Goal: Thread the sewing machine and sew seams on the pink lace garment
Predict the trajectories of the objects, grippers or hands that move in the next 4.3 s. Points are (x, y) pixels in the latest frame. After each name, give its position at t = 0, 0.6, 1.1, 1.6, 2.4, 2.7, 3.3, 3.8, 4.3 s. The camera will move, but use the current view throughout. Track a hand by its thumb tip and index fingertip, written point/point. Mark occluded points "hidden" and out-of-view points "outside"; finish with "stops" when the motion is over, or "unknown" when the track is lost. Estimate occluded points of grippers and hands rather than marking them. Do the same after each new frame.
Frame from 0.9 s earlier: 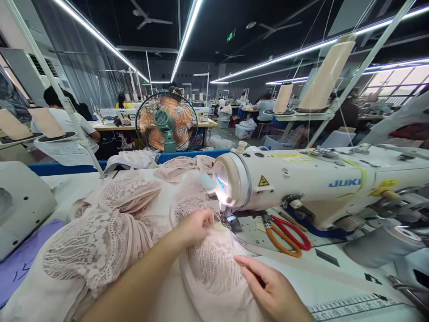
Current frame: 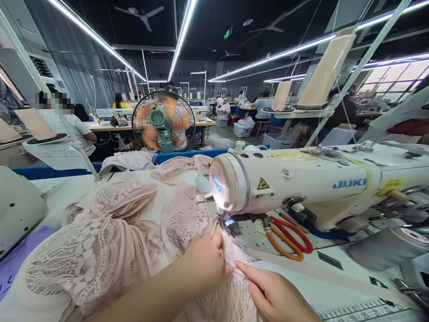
pink lace garment: (211, 255) (212, 250) (211, 248) (212, 246) (209, 236) (208, 232) (208, 233) (207, 231) (206, 224)
left hand: (234, 270)/(219, 262) (233, 251)/(221, 242) (231, 247)/(219, 238) (220, 245)/(216, 227) (207, 263)/(206, 217) (205, 249)/(204, 211) (200, 228)/(199, 201) (249, 315)/(244, 292) (232, 286)/(233, 276)
right hand: (251, 282)/(231, 263) (246, 264)/(232, 263) (246, 259)/(231, 256) (247, 263)/(234, 259) (246, 263)/(226, 243) (251, 265)/(226, 234) (253, 274)/(228, 241) (278, 313)/(262, 302) (263, 291)/(242, 276)

